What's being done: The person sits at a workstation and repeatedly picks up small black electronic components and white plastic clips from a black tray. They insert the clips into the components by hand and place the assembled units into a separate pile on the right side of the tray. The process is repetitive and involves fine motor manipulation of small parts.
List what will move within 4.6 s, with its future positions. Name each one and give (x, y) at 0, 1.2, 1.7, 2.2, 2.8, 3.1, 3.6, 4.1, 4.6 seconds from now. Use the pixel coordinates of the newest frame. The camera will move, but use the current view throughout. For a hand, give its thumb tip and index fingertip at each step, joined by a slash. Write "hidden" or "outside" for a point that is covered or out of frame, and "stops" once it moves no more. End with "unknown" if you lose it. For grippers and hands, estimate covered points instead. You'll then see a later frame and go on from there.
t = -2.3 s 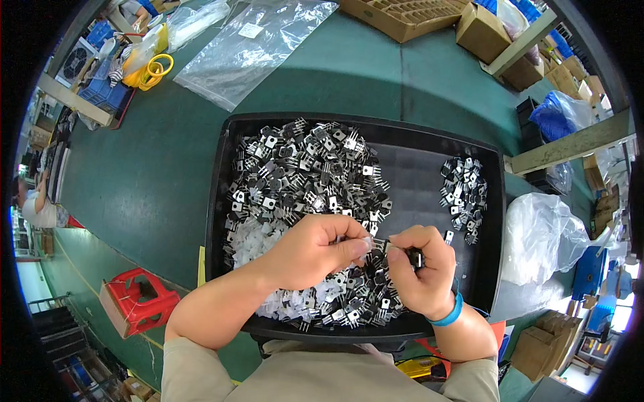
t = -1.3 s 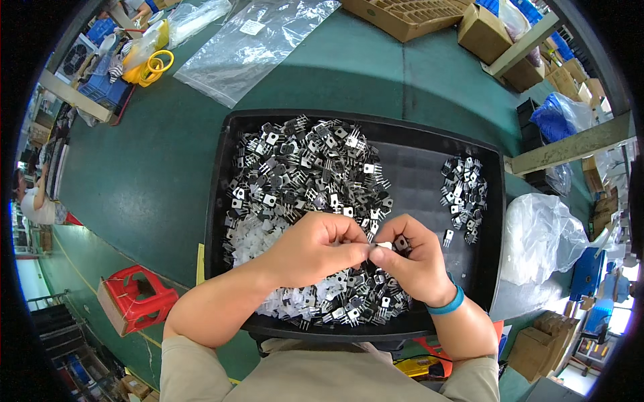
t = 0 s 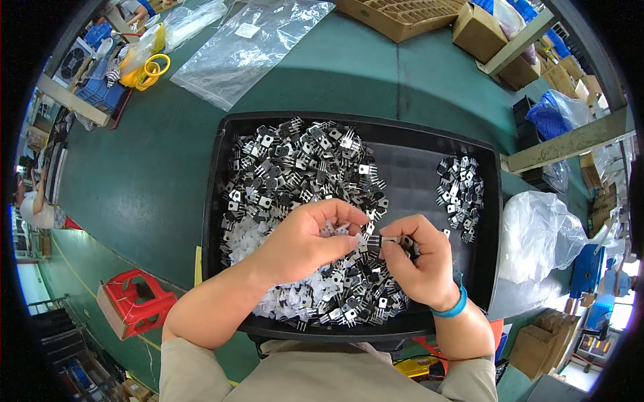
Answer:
handful of white plastic clips: (337, 231) (335, 231) (336, 232) (333, 238) (344, 228) (336, 238) (342, 217) (351, 228) (356, 240)
handful of assembled black components: (409, 245) (403, 252) (398, 251) (394, 251) (392, 253) (391, 254) (390, 255) (400, 249) (398, 257)
black three-pin component: (383, 241) (380, 245) (376, 246) (372, 249) hidden hidden hidden hidden hidden
black three-pin component: hidden hidden hidden hidden hidden (375, 245) (361, 252) (378, 245) (375, 253)
left hand: (358, 243)/(367, 224) (357, 247)/(367, 224) (358, 250)/(367, 227) (352, 249)/(355, 250) (351, 229)/(365, 219) (345, 223)/(361, 216) (343, 219)/(357, 201) (351, 225)/(358, 230) (355, 238)/(361, 241)
right hand: (387, 247)/(387, 235) (381, 250)/(381, 240) (374, 254)/(375, 245) (371, 255)/(369, 245) (374, 273)/(385, 264) (376, 253)/(380, 246) (374, 261)/(361, 238) (380, 256)/(385, 238) (380, 262)/(378, 247)

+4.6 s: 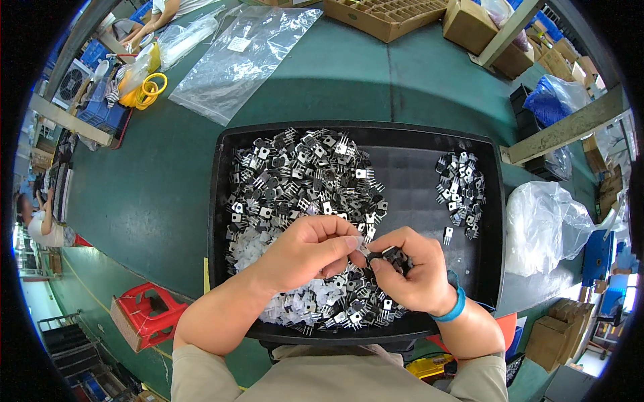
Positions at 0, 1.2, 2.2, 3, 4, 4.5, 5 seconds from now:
handful of white plastic clips: (354, 244) (333, 252) (345, 234) (349, 240) (353, 251) (350, 242) (346, 233)
handful of assembled black components: (396, 259) (388, 245) (382, 263) (407, 249) (398, 254) (391, 247) (386, 258)
black three-pin component: hidden hidden hidden (380, 243) (369, 249) (368, 257) hidden
left hand: (353, 242)/(359, 245) (358, 258)/(358, 260) (349, 234)/(362, 228) (350, 241)/(363, 226) (348, 254)/(353, 253) (356, 260)/(358, 260) (349, 237)/(360, 223)
right hand: (379, 264)/(376, 250) (363, 263)/(371, 249) (378, 268)/(372, 256) (379, 251)/(386, 240) (373, 255)/(380, 244) (368, 255)/(376, 249) (384, 260)/(378, 253)

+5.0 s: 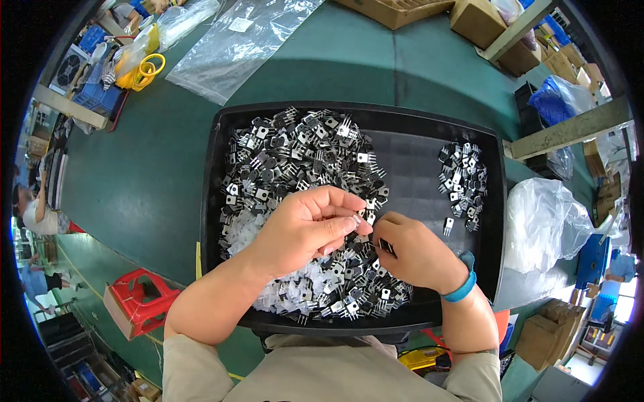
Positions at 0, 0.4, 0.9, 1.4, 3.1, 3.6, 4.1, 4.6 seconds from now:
handful of white plastic clips: (347, 218) (342, 225) (344, 218) (337, 232) (332, 236) (333, 238) (324, 238) (345, 212)
handful of assembled black components: (386, 246) (396, 241) (413, 233) (398, 254) (399, 241) (399, 233) (476, 165) (471, 160)
black three-pin component: hidden hidden (379, 231) (369, 236) (372, 242) (369, 242) hidden hidden
left hand: (350, 223)/(362, 208) (352, 219)/(361, 216) (350, 219)/(360, 204) (359, 245)/(365, 235) (359, 245)/(358, 248) (358, 248)/(356, 252) (339, 222)/(354, 224) (346, 213)/(359, 202)
right hand: (384, 248)/(378, 241) (380, 271)/(382, 261) (389, 239)/(393, 226) (386, 252)/(376, 236) (384, 246)/(379, 234) (379, 241)/(375, 231) (473, 169)/(481, 154) (400, 241)/(406, 228)

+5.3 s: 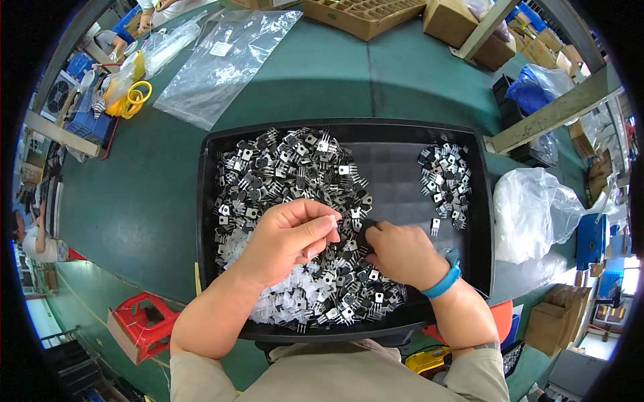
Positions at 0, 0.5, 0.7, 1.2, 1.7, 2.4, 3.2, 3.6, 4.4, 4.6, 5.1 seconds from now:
handful of white plastic clips: (330, 222) (333, 222) (332, 223) (337, 232) (317, 240) (311, 240) (322, 225) (319, 228) (322, 234) stops
black three-pin component: hidden hidden hidden hidden hidden hidden (365, 224) (368, 239) (360, 241) (357, 242) (368, 239)
left hand: (328, 223)/(337, 218) (328, 221)/(337, 221) (329, 222)/(337, 223) (336, 232)/(342, 236) (340, 241)/(345, 243) (321, 219)/(330, 213) (324, 229)/(336, 217) (335, 235)/(341, 222) (338, 242)/(348, 231) stops
right hand: (377, 254)/(380, 245) (364, 262)/(367, 255) (362, 252)/(364, 246) (365, 245)/(367, 231) (360, 250)/(359, 237) (358, 240)/(363, 243) (371, 229)/(373, 220) (367, 249)/(368, 233) (360, 250)/(360, 238) (358, 249)/(358, 239) (368, 246)/(367, 235)

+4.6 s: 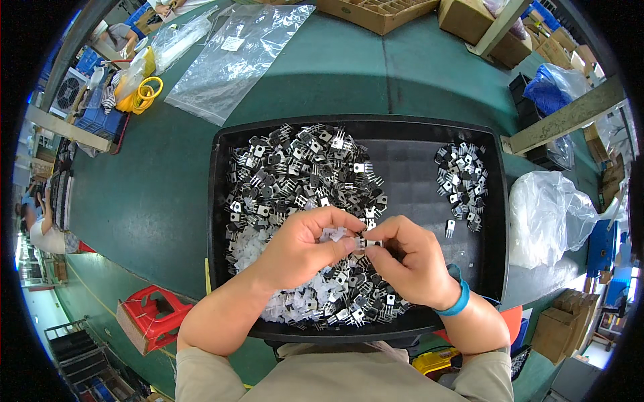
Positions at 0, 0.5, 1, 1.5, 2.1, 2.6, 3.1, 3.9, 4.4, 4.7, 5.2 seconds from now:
handful of white plastic clips: (335, 235) (336, 234) (334, 233) (334, 235) (329, 239) (329, 243) (329, 241) (331, 229) (368, 251) (371, 265) (372, 269)
black three-pin component: (370, 243) (382, 241) (378, 244) (372, 245) (373, 243) (390, 233) hidden hidden hidden hidden hidden
black three-pin component: hidden hidden hidden hidden hidden hidden hidden (383, 218) (414, 238) (410, 251) (407, 253)
left hand: (354, 243)/(363, 228) (352, 243)/(362, 231) (350, 242)/(360, 230) (352, 244)/(363, 229) (354, 248)/(354, 251) (336, 226)/(351, 228) (335, 211)/(352, 197) (336, 216)/(347, 212) (379, 227)/(387, 229) (384, 242)/(391, 247) (384, 246)/(391, 253)
right hand: (371, 250)/(371, 240) (381, 248)/(381, 237) (376, 253)/(380, 240) (371, 253)/(373, 240) (374, 253)/(374, 240) (389, 232)/(383, 222) (369, 249)/(380, 241) (381, 229)/(383, 213) (413, 247)/(419, 233) (411, 257)/(415, 245) (408, 259)/(411, 247)

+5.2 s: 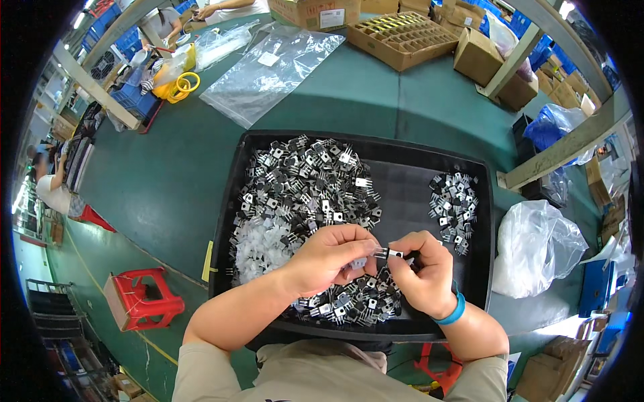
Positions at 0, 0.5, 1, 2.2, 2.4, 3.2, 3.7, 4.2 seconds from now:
handful of white plastic clips: (357, 262) (354, 261) (344, 250) (357, 235) (347, 244) (346, 254) (348, 253) (348, 247)
black three-pin component: (390, 253) (388, 249) (377, 256) hidden hidden hidden hidden hidden
black three-pin component: hidden hidden hidden hidden (389, 237) (377, 253) (369, 253) (383, 249)
left hand: (371, 243)/(376, 251) (368, 249)/(371, 254) (365, 255)/(364, 257) (358, 239)/(369, 229) (363, 253)/(366, 246) (365, 263)/(367, 256) (365, 260)/(368, 254) (364, 252)/(367, 253)
right hand: (391, 259)/(394, 248) (388, 258)/(390, 248) (380, 264)/(380, 252) (383, 272)/(383, 263) (398, 247)/(393, 233) (390, 261)/(382, 244) (387, 264)/(375, 246) (393, 255)/(391, 241)

